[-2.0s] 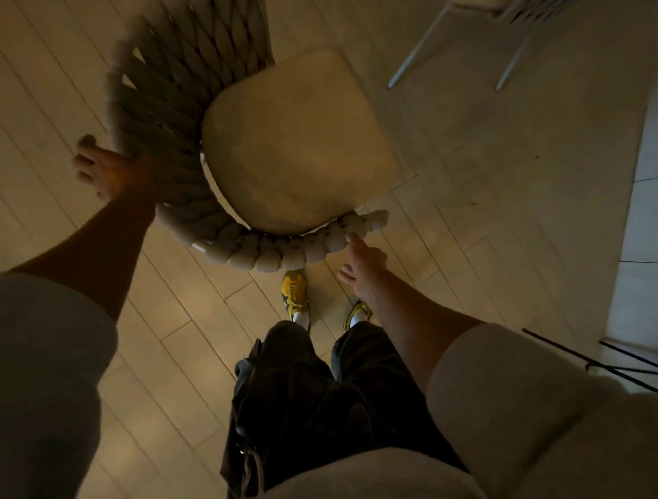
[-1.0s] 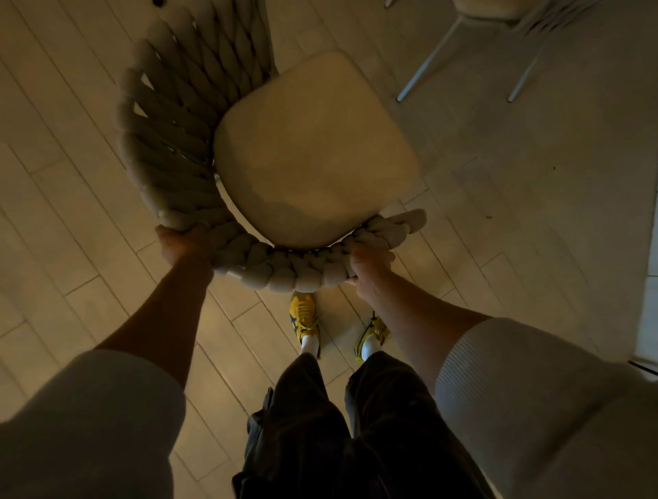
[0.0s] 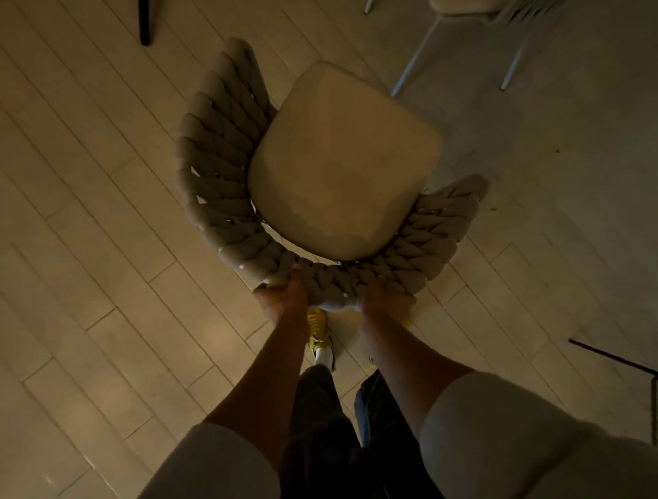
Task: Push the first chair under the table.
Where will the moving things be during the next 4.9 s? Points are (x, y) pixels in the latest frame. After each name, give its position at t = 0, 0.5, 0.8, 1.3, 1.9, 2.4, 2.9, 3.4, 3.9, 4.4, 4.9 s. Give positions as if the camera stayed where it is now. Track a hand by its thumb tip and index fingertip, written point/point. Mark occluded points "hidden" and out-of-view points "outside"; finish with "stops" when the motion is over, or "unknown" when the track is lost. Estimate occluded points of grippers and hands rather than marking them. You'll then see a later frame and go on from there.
beige woven-back chair: (329, 185) (328, 186) (330, 185) (334, 178) (348, 168) (346, 163) (339, 161) (329, 135) (338, 137) (344, 147) (359, 144)
left hand: (292, 259)/(271, 278) (211, 187)/(189, 184) (211, 199)/(192, 197) (242, 239)/(227, 244) (298, 253)/(278, 266) (257, 220)/(234, 239) (237, 178)/(221, 189) (241, 181)/(227, 195) (247, 188)/(228, 197) (306, 230)/(280, 240) (331, 233)/(301, 240)
right hand: (377, 277)/(391, 292) (371, 279)/(378, 281) (377, 276)/(382, 282) (428, 238)/(443, 241) (473, 181)/(490, 179) (414, 236)/(439, 243) (417, 240)/(443, 245) (431, 185)/(459, 189) (437, 188)/(465, 189) (444, 191)/(450, 198) (436, 168)/(443, 164)

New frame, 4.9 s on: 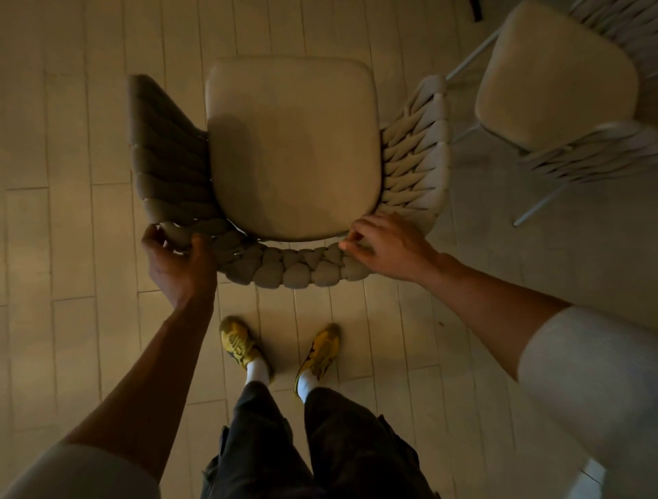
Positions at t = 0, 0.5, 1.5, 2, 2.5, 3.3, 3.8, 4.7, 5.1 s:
beige woven-back chair: (293, 175) (294, 173) (297, 159) (299, 119) (291, 51) outside outside outside outside
left hand: (199, 236)/(167, 223) (250, 252)/(238, 245) (265, 228)/(249, 237) (269, 174)/(257, 185) (260, 86)/(247, 108) outside/(247, 18) outside outside outside
right hand: (343, 242)/(359, 244) (345, 251)/(367, 259) (346, 227)/(367, 240) (348, 174)/(371, 193) (337, 98)/(361, 116) (333, 12)/(352, 26) outside outside outside

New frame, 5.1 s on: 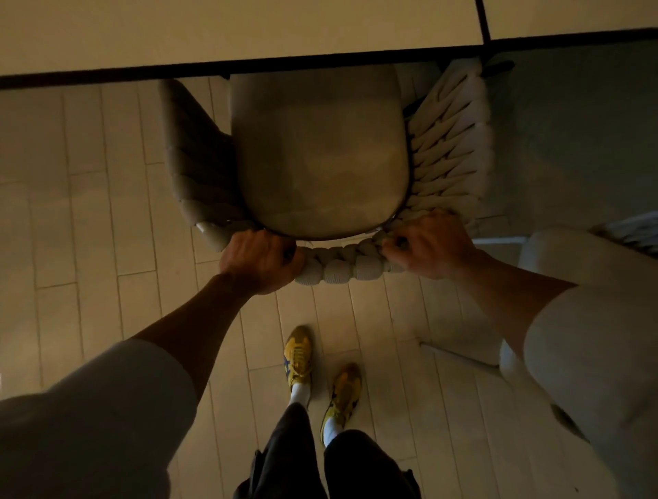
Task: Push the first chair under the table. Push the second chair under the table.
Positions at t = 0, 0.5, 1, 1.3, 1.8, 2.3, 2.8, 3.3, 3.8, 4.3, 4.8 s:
beige woven-back chair: (324, 168) (319, 169) (323, 143) stops
beige woven-back chair: (596, 262) (596, 262) (596, 262) (596, 262) (596, 262) (596, 262) (596, 262) (596, 262) (596, 262) (575, 291) (577, 293)
left hand: (303, 244)/(289, 250) (309, 246)/(286, 256) (376, 248)/(369, 191) (524, 314)/(532, 241) outside outside outside outside outside outside outside
right hand: (393, 237)/(412, 245) (393, 242)/(408, 255) (457, 281)/(495, 227) (599, 385)/(654, 343) outside outside outside outside outside outside outside

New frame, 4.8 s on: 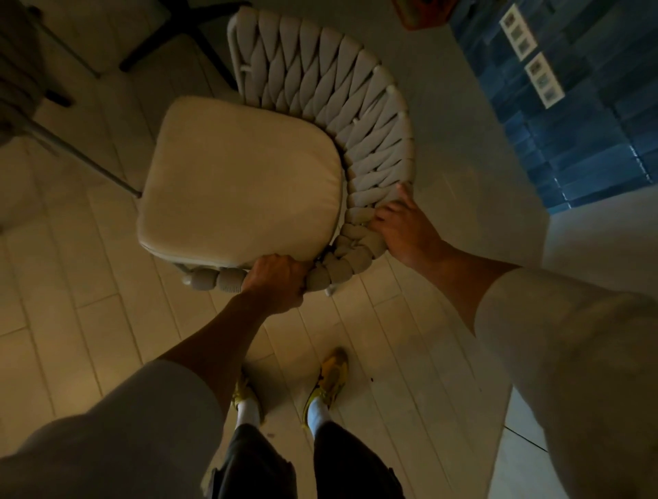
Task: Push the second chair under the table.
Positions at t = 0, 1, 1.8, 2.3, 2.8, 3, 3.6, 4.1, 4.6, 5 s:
beige woven-back chair: (272, 175) (241, 223) (243, 221) (246, 222) (243, 226) (243, 226) (234, 238) (239, 238) stops
left hand: (302, 285)/(308, 270) (173, 355)/(212, 325) (174, 359)/(209, 335) (283, 302)/(276, 290) (318, 335)/(320, 312) (301, 344)/(308, 314) (224, 371)/(246, 335) (230, 363)/(245, 327) (236, 364)/(250, 324) (252, 363)/(244, 324)
right hand: (386, 234)/(380, 236) (302, 347)/(297, 327) (372, 205)/(390, 202) (372, 205)/(390, 205) (376, 213)/(393, 215) (377, 228)/(392, 230) (339, 291)/(359, 293) (339, 306)/(369, 308) (298, 351)/(309, 309) (305, 348)/(312, 312)

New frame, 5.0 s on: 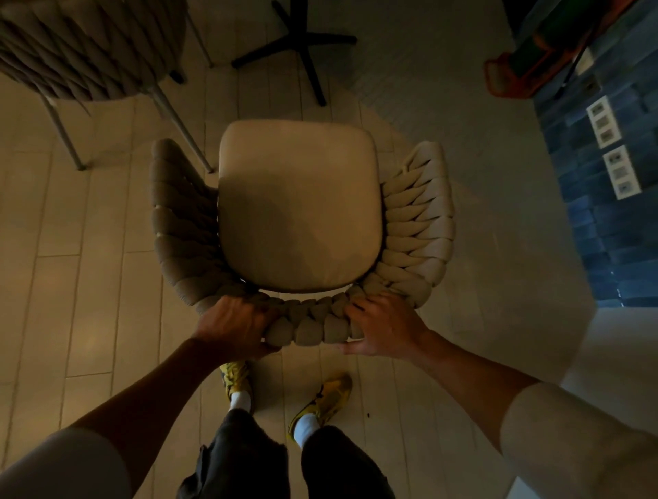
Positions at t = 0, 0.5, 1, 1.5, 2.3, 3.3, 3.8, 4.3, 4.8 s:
beige woven-back chair: (301, 228) (302, 221) (300, 197) (297, 165) (294, 108) (295, 59) (293, 48) (294, 45) (284, 29)
left hand: (285, 341)/(287, 304) (283, 324)/(278, 295) (286, 285)/(283, 261) (285, 230)/(278, 214) (279, 140)/(271, 135) (290, 70)/(282, 64) (289, 46)/(284, 39) (285, 42)/(277, 44) (281, 16)/(277, 7)
right hand: (338, 345)/(353, 313) (340, 330)/(353, 299) (339, 288)/(353, 260) (332, 236)/(345, 211) (322, 145)/(334, 132) (329, 72)/(338, 61) (324, 52)/(332, 44) (322, 50)/(333, 49) (325, 20)/(340, 7)

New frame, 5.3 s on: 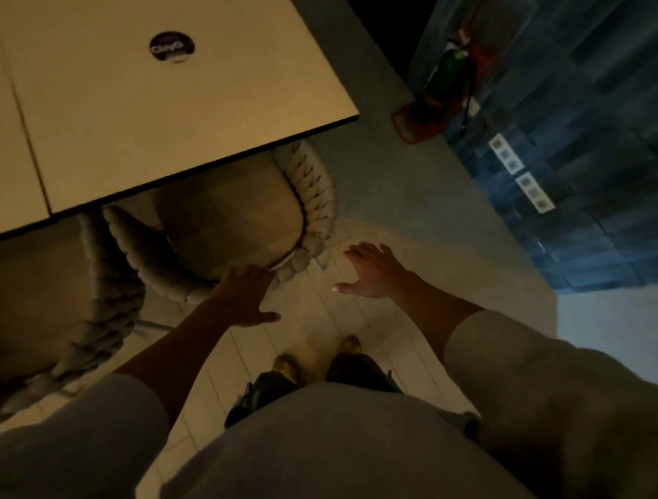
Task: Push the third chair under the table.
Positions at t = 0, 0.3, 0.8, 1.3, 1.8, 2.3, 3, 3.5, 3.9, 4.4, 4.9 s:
left hand: (283, 315)/(274, 266) (323, 292)/(323, 248) (390, 239)/(380, 205) (448, 193)/(432, 165) (441, 120)/(424, 102) (407, 50)/(389, 37) outside outside outside outside outside
right hand: (334, 286)/(347, 249) (379, 285)/(395, 254) (459, 241)/(466, 224) (495, 203)/(500, 185) (485, 140)/(487, 125) (443, 43)/(444, 44) outside outside outside outside outside

